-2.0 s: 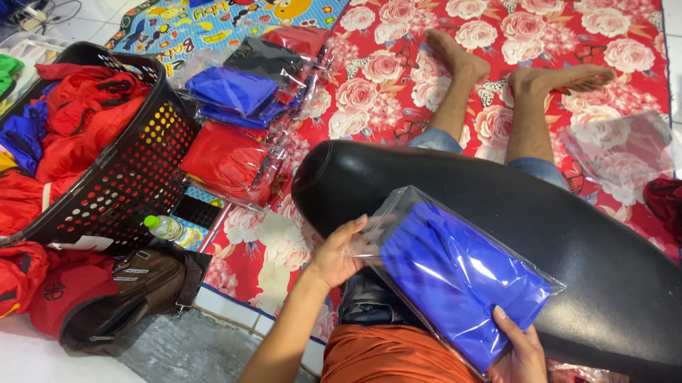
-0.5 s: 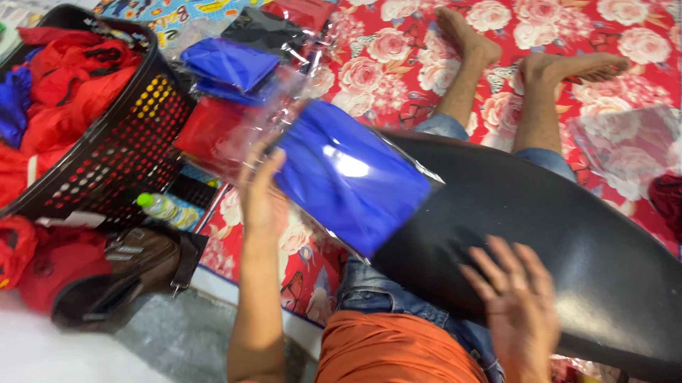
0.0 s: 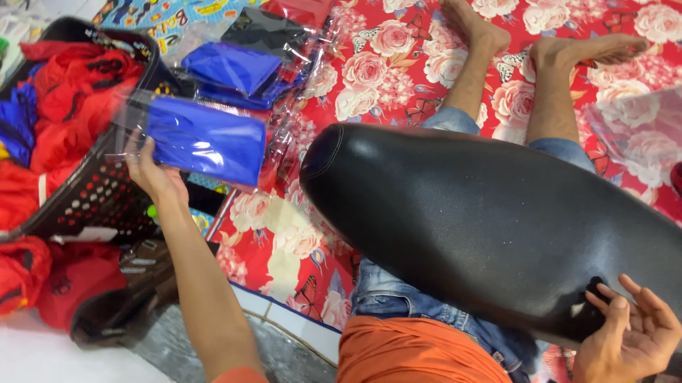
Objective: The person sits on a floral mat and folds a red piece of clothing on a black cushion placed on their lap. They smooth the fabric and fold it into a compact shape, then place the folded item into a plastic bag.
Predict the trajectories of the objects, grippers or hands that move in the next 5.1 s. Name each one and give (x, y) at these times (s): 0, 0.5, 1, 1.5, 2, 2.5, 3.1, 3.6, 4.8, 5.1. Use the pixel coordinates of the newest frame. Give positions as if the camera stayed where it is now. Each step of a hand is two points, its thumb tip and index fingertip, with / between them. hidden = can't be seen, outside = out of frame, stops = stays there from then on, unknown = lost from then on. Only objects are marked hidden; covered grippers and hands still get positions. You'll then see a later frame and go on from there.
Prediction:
folded blue cover in clear plastic bag: (205, 141) (241, 142) stops
left hand: (152, 139)/(138, 129) (197, 134)/(200, 129) (202, 137)/(195, 141) (184, 145)/(165, 158) (248, 156)/(236, 160) (438, 157)/(436, 132) (444, 160)/(433, 136) (443, 159)/(429, 139) (530, 163)/(533, 153) (632, 209)/(650, 118)
right hand: (625, 297)/(646, 293) (616, 298)/(626, 299) (610, 302)/(620, 294) (614, 301)/(620, 291) (612, 305)/(623, 298) outside outside outside unknown

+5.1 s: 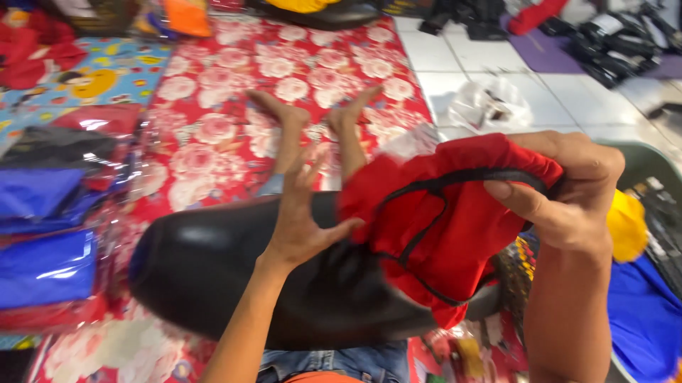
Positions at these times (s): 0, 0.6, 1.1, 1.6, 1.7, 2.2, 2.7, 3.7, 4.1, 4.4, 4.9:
red fabric cover with black elastic trim: (448, 218) (295, 238) (271, 253) (296, 257) (300, 257) (317, 252) (321, 251) (329, 247) (334, 249) (330, 250) (279, 257)
left hand: (358, 218)/(330, 160) (177, 217)/(180, 206) (232, 232)/(241, 207) (299, 230)/(300, 226) (301, 232)/(301, 229) (314, 226)/(323, 222) (310, 218)/(309, 235) (309, 223)/(309, 230) (323, 231)/(323, 225) (313, 225)/(317, 228) (304, 223)/(304, 236)
right hand: (497, 181)/(500, 148) (419, 182)/(408, 176) (337, 243)/(327, 219) (326, 231)/(320, 223) (327, 231)/(322, 223) (332, 233)/(329, 220) (330, 237)/(325, 231) (347, 221)/(349, 230) (341, 225)/(342, 235) (354, 218)/(352, 225) (403, 224)/(399, 234)

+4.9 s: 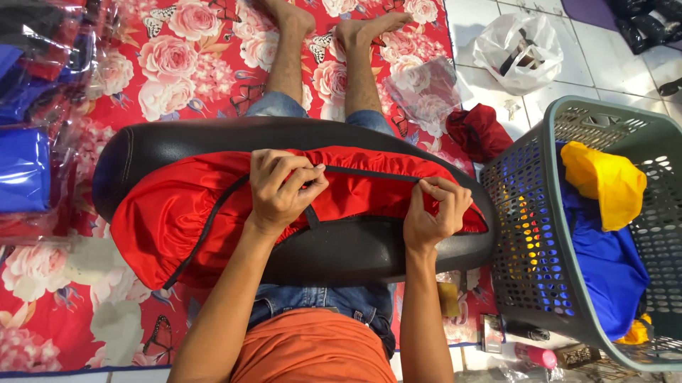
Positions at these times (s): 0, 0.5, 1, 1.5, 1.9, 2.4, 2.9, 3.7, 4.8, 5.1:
red fabric cover with black elastic trim: (298, 202) (294, 201) (296, 202) (296, 203) (297, 201) (276, 206) (282, 212) (275, 206) stops
left hand: (317, 160)/(315, 174) (317, 159)/(316, 168) (328, 161)/(321, 173) (329, 165)/(322, 176) (327, 171)/(333, 168) (362, 189)/(365, 169) (365, 179)/(375, 171) (345, 171)/(343, 185) (345, 172)/(355, 164) (345, 181)/(342, 196)
right hand: (427, 173)/(422, 184) (426, 174)/(426, 180) (393, 180)/(393, 189) (403, 176)/(401, 195) (404, 181)/(403, 175) (417, 183)/(414, 189) (411, 185)/(407, 193) (423, 179)/(417, 189) (418, 176)/(417, 175) (409, 196)/(402, 203)

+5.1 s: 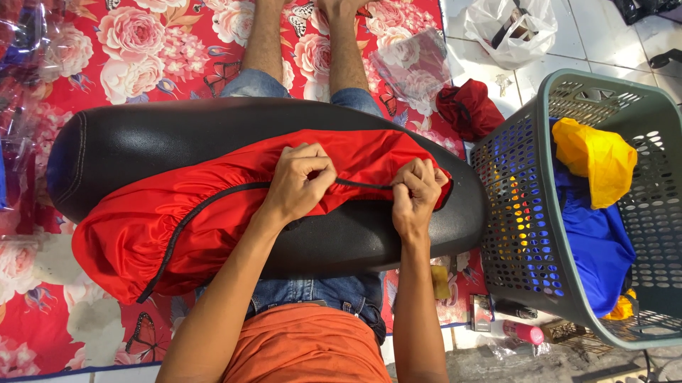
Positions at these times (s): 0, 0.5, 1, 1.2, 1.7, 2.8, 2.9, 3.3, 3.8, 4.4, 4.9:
left hand: (331, 170)/(327, 186) (327, 174)/(325, 182) (324, 154)/(334, 161) (315, 156)/(333, 159) (380, 161)/(387, 167) (331, 152)/(346, 153) (339, 157)/(356, 156) (334, 156)/(335, 172) (350, 177)/(353, 171) (346, 168)/(370, 149) (346, 151)/(351, 162)
right hand: (400, 184)/(392, 192) (404, 184)/(397, 186) (418, 168)/(412, 165) (419, 168)/(413, 174) (415, 170)/(411, 176) (434, 169)/(430, 167) (429, 166)/(425, 157) (419, 180)/(408, 188) (414, 175)/(408, 172) (423, 172)/(416, 175) (407, 177)/(402, 182)

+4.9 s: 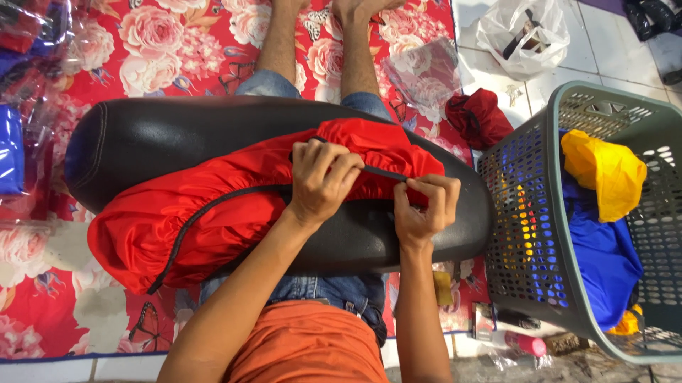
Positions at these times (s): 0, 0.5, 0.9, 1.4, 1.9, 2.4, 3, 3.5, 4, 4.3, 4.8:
red fabric cover with black elastic trim: (261, 198) (261, 197) (261, 194) (260, 194) (259, 194) (252, 197) (251, 196) (249, 197) (313, 206) (396, 222) (317, 232)
left hand: (355, 148)/(360, 159) (372, 158)/(378, 168) (346, 139)/(348, 144) (344, 139)/(359, 132) (343, 153)/(342, 168) (357, 160)/(365, 156) (361, 166)/(375, 159) (356, 145)/(354, 158) (336, 134)/(334, 154) (330, 186)/(322, 201) (289, 162)/(288, 172)
right hand: (415, 176)/(410, 181) (412, 167)/(405, 176) (427, 165)/(422, 169) (432, 162)/(433, 164) (416, 178)/(406, 186) (406, 172)/(405, 164) (418, 172)/(415, 181) (417, 167)/(415, 171) (467, 163)/(462, 166) (517, 215)/(518, 223) (410, 188)/(407, 191)

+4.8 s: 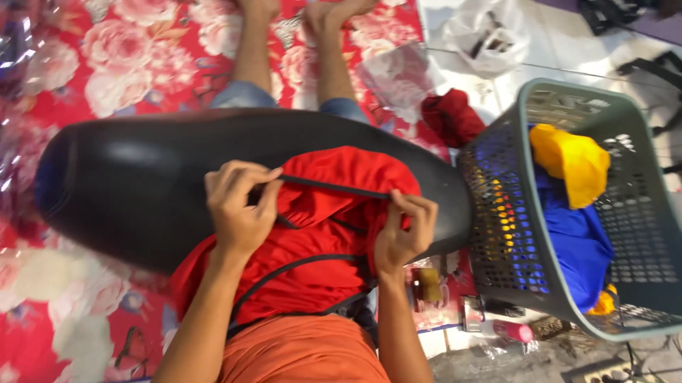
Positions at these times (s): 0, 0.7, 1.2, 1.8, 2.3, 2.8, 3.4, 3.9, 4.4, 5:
red fabric cover with black elastic trim: (309, 239) (299, 244) (306, 258) (307, 253) (352, 248) (372, 239) (440, 206) (308, 228) (349, 226) (352, 216)
left hand: (277, 172)/(276, 181) (261, 182)/(268, 186) (304, 213)/(300, 221) (302, 212)/(309, 208) (292, 226)/(307, 201) (332, 240)/(341, 242) (317, 230)/(325, 230) (198, 235)/(212, 218) unknown
right hand: (396, 191)/(394, 194) (415, 209)/(413, 208) (368, 223)/(367, 225) (393, 214)/(387, 220) (399, 244)/(404, 245) (393, 243)/(400, 253) (567, 154)/(543, 164) (376, 243)/(380, 231) (430, 211)/(427, 211) (414, 214)/(414, 213)

